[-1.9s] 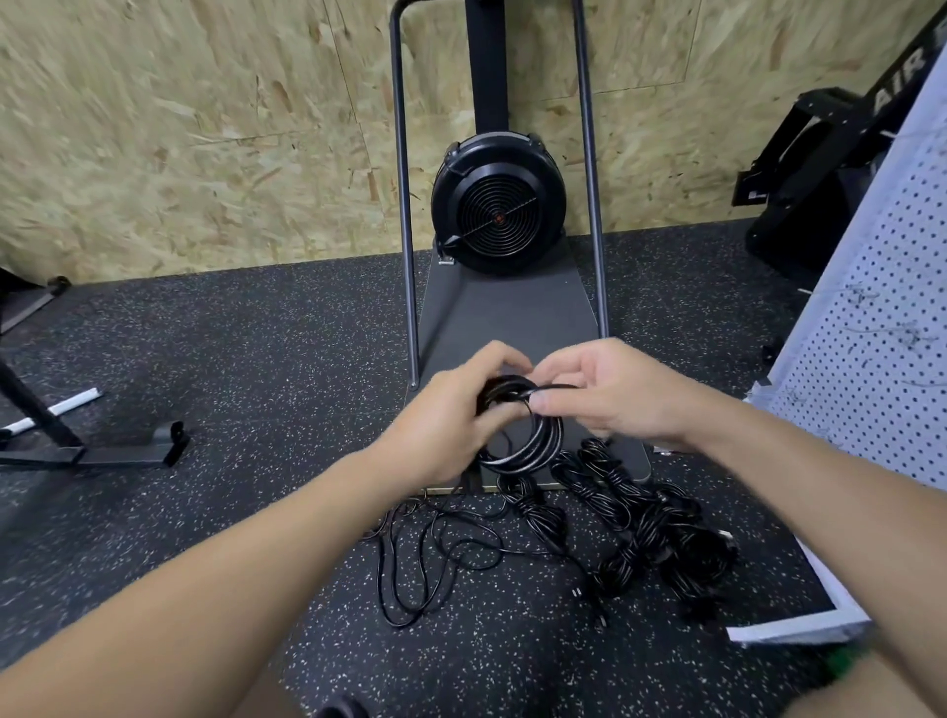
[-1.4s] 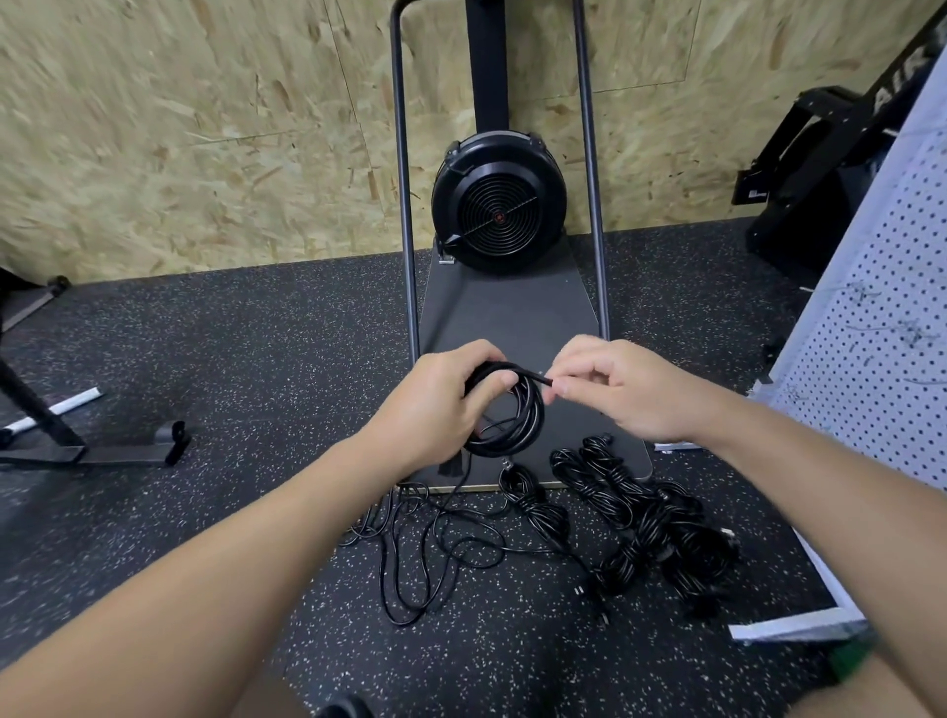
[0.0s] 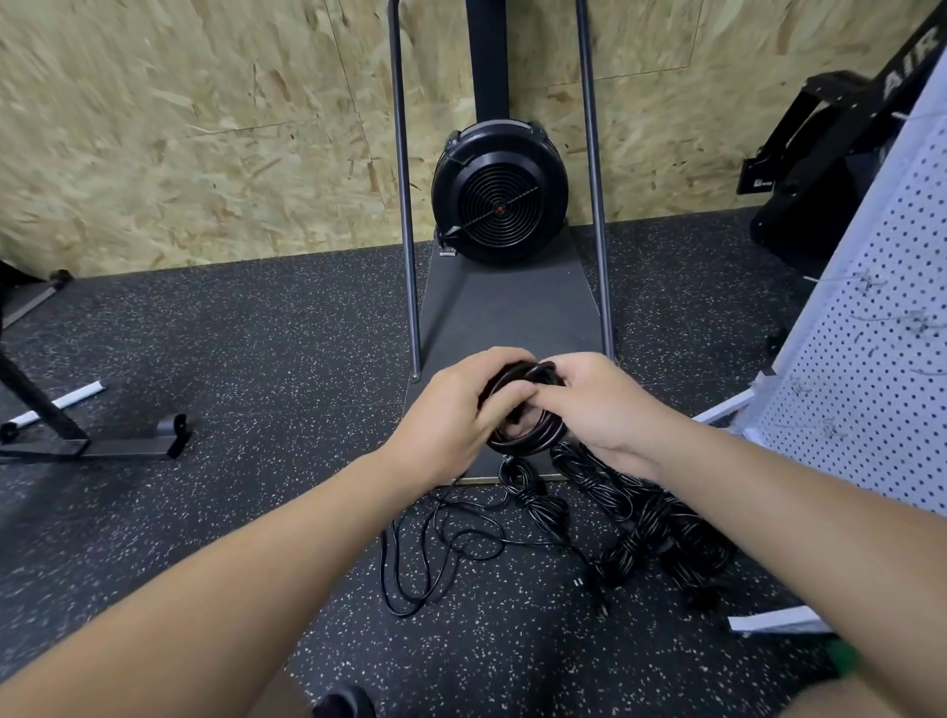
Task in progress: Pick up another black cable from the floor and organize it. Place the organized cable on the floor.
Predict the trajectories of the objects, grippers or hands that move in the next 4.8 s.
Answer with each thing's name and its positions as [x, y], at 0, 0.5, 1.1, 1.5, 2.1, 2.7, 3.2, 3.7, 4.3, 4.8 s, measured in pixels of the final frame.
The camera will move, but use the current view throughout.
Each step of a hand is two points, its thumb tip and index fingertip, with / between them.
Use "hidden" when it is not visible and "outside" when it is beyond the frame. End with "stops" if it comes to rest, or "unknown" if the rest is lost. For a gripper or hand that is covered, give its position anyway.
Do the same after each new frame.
small coiled black cable: [521, 409] [514, 400] [547, 400] [620, 388] [674, 610] [698, 680] stops
long black power cable: [436, 543] [436, 543] [436, 543] [436, 543] [436, 543] [436, 543] [425, 501] [437, 497] [433, 465] [482, 430]
left hand: [523, 384]/[532, 370] [514, 370]/[522, 353] [545, 362]/[545, 349] [591, 400]/[597, 402] [658, 598]/[658, 589] [585, 563]/[588, 561] [456, 559]/[450, 544] [446, 529]/[458, 517] [407, 450]/[409, 450] [467, 364]/[470, 355]
right hand: [525, 398]/[517, 403] [527, 402]/[518, 398] [559, 401]/[543, 389] [638, 385]/[626, 383] [701, 603]/[702, 597] [648, 546]/[640, 543] [501, 549]/[488, 513] [481, 528]/[472, 507] [494, 386]/[515, 409] [467, 395]/[468, 387]

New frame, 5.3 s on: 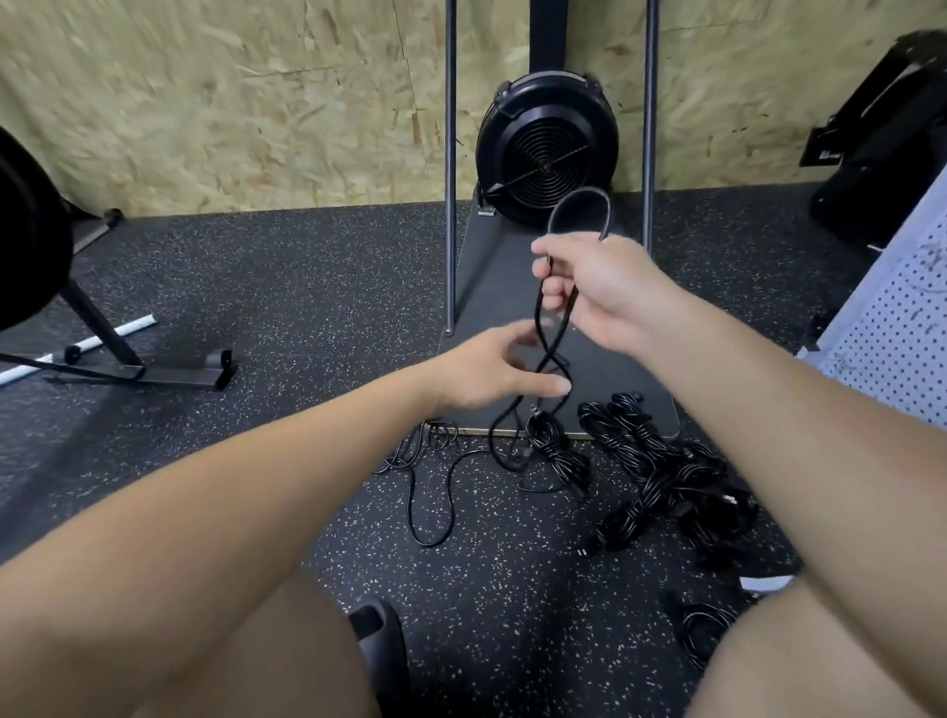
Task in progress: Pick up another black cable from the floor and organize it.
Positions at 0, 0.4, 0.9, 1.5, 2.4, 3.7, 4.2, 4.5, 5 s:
long black power cable: [547, 340] [505, 310] [443, 311] [482, 343] [476, 379] [527, 306] [531, 320] [543, 306] [532, 265]
left hand: [567, 388]/[551, 330] [518, 317]/[523, 332] [462, 300]/[474, 310] [521, 361]/[526, 382] [472, 392]/[472, 392] [524, 329]/[546, 335] [580, 334]/[593, 348] [576, 302]/[572, 313] [541, 240]/[544, 265]
right hand: [541, 252]/[540, 253] [507, 247]/[518, 245] [491, 364]/[489, 368] [536, 256]/[526, 274] [483, 363]/[456, 350] [537, 219]/[551, 239] [515, 215]/[529, 244] [554, 204]/[579, 235] [563, 275]/[535, 298]

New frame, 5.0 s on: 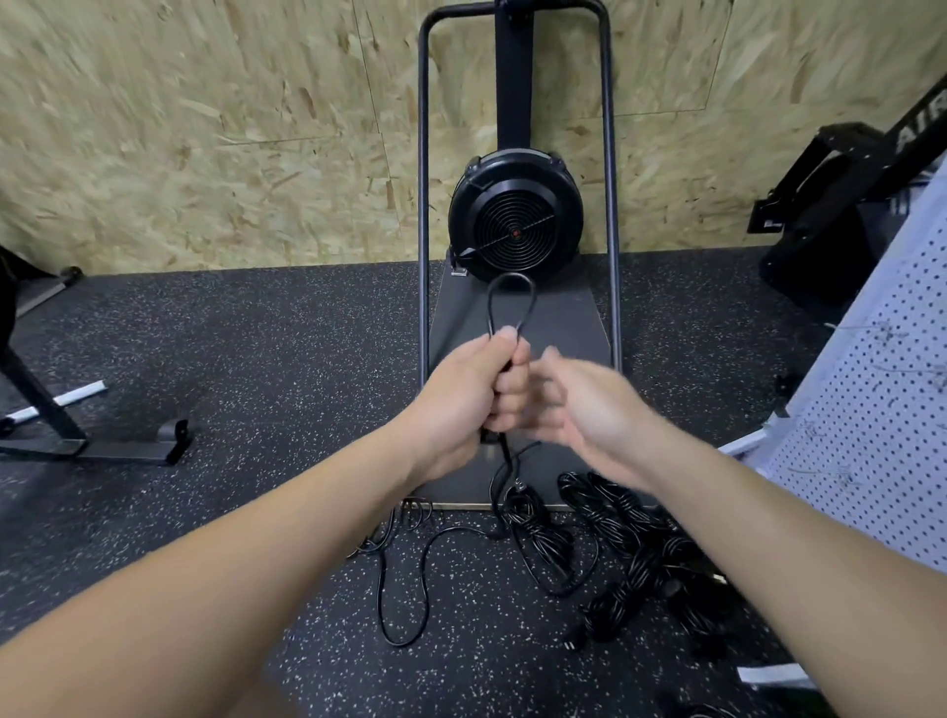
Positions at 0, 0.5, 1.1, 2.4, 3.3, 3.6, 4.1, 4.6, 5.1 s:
long black power cable: [506, 363] [419, 360] [510, 412] [551, 427] [542, 405] [532, 419] [501, 371] [403, 355] [485, 406]
left hand: [514, 334]/[519, 361] [413, 297]/[423, 315] [554, 438]/[531, 426] [586, 448]/[573, 470] [562, 399]/[587, 436] [569, 436]/[585, 444] [525, 354]/[528, 387] [415, 329]/[422, 351] [497, 334]/[509, 414]
right hand: [538, 365]/[510, 387] [522, 493]/[528, 498] [535, 364]/[533, 386] [551, 344]/[559, 343] [565, 312]/[551, 326] [549, 325]/[540, 339] [565, 322]/[514, 365] [515, 477]/[520, 476] [500, 382]/[514, 411]

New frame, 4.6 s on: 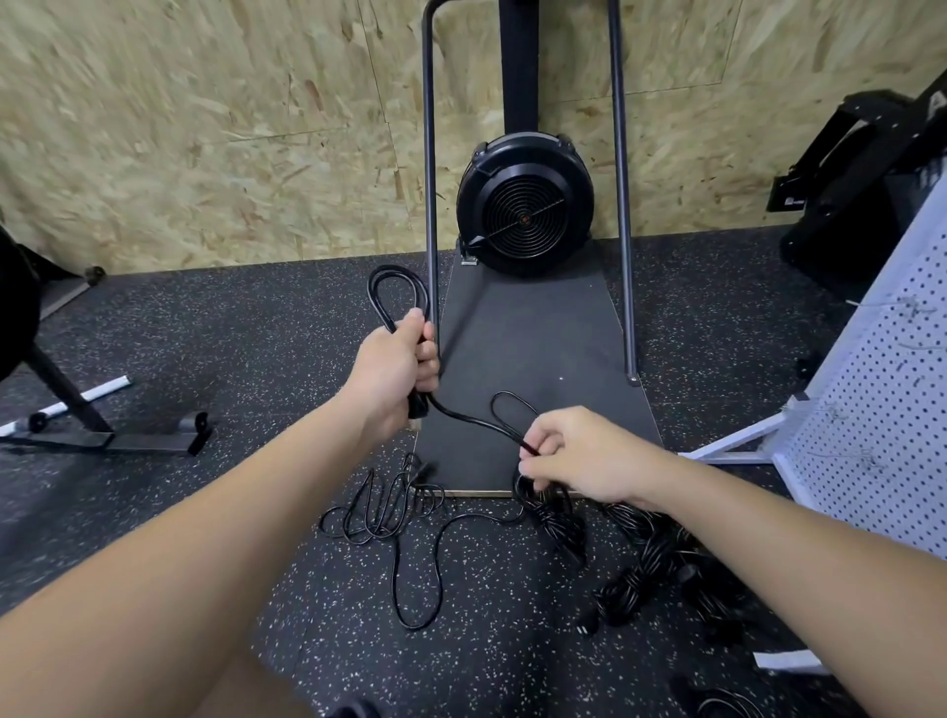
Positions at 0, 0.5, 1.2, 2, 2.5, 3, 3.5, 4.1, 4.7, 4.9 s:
long black power cable: [407, 340] [487, 389] [476, 369] [531, 403] [471, 355] [443, 368] [501, 400] [501, 378] [493, 356] [467, 334]
left hand: [418, 315]/[426, 337] [498, 317]/[512, 397] [511, 397]/[496, 383] [570, 409]/[560, 432] [499, 317]/[509, 337] [471, 361]/[457, 383] [537, 434]/[525, 420] [538, 412]/[534, 414] [528, 354]/[523, 377] [500, 309]/[494, 337]
right hand: [521, 461]/[526, 460] [502, 365]/[516, 393] [552, 352]/[551, 369] [565, 327]/[551, 323] [522, 494]/[501, 467] [510, 428]/[511, 433] [515, 381]/[543, 366] [541, 339]/[545, 346] [562, 359]/[544, 353] [526, 472]/[492, 437]

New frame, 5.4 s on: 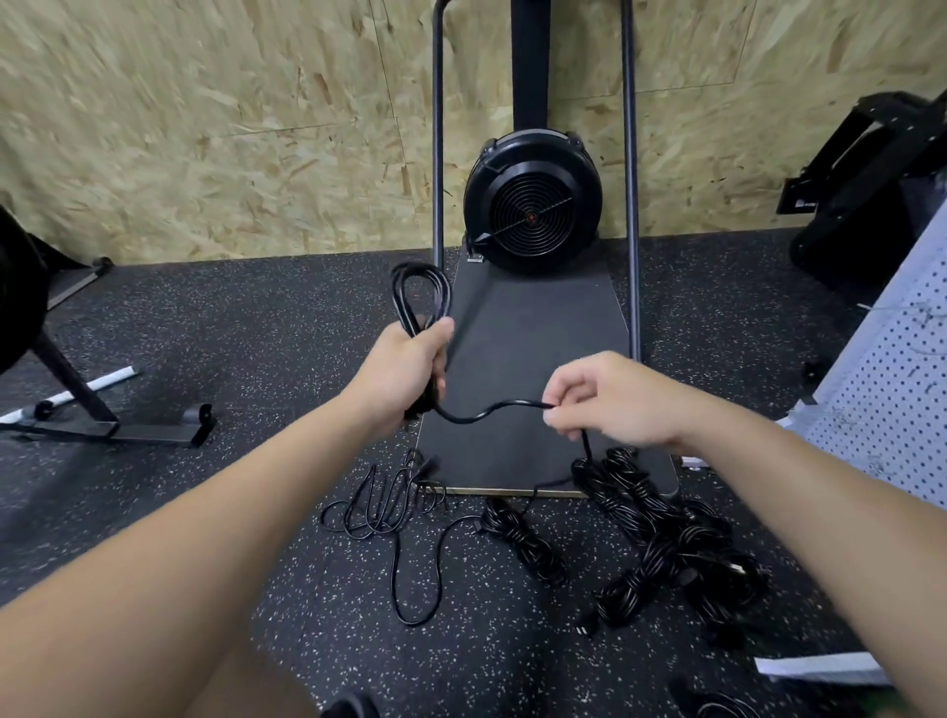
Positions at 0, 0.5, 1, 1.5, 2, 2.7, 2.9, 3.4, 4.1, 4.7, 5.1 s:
long black power cable: [423, 333] [501, 390] [491, 367] [525, 386] [527, 390] [423, 317] [413, 326] [504, 385] [514, 383] [519, 378] [460, 321]
left hand: [449, 326]/[436, 354] [552, 366]/[533, 403] [509, 409]/[526, 390] [562, 406]/[566, 408] [560, 409]/[568, 414] [454, 319]/[448, 316] [436, 334]/[434, 352] [535, 429]/[526, 415] [552, 415]/[548, 408] [558, 386]/[560, 399] [500, 309]/[490, 321]
right hand: [550, 418]/[555, 419] [523, 347]/[559, 358] [555, 350]/[565, 363] [557, 316]/[560, 336] [554, 318]/[564, 321] [535, 478]/[540, 469] [528, 414]/[534, 423] [507, 365]/[551, 391] [550, 313]/[557, 342] [563, 309]/[560, 322] [505, 491]/[483, 455]

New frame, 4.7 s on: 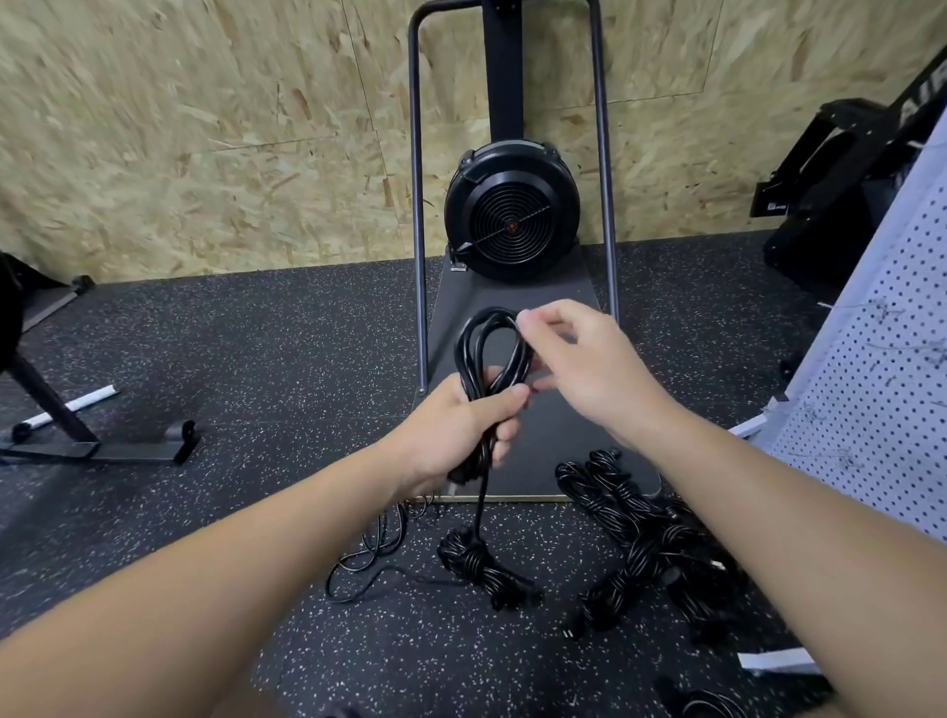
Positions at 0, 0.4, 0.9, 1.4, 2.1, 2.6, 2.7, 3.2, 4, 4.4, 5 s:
long black power cable: [488, 385] [429, 330] [410, 357] [464, 398] [434, 365] [489, 389] [490, 392] [453, 352] [406, 348] [475, 395] [432, 360]
left hand: [526, 392]/[528, 404] [468, 318]/[458, 329] [435, 355]/[426, 379] [492, 430]/[498, 426] [466, 359]/[457, 382] [545, 427]/[518, 425] [537, 430]/[509, 431] [499, 368]/[500, 354] [442, 335]/[432, 356] [520, 443]/[508, 429] [469, 382]/[470, 373]
right hand: [528, 316]/[526, 329] [479, 496]/[457, 462] [485, 422]/[479, 406] [486, 392]/[497, 379] [523, 367]/[523, 374] [520, 334]/[531, 345] [523, 335]/[536, 348] [524, 434]/[486, 412] [515, 404]/[512, 410] [490, 382]/[499, 394] [505, 406]/[508, 420]

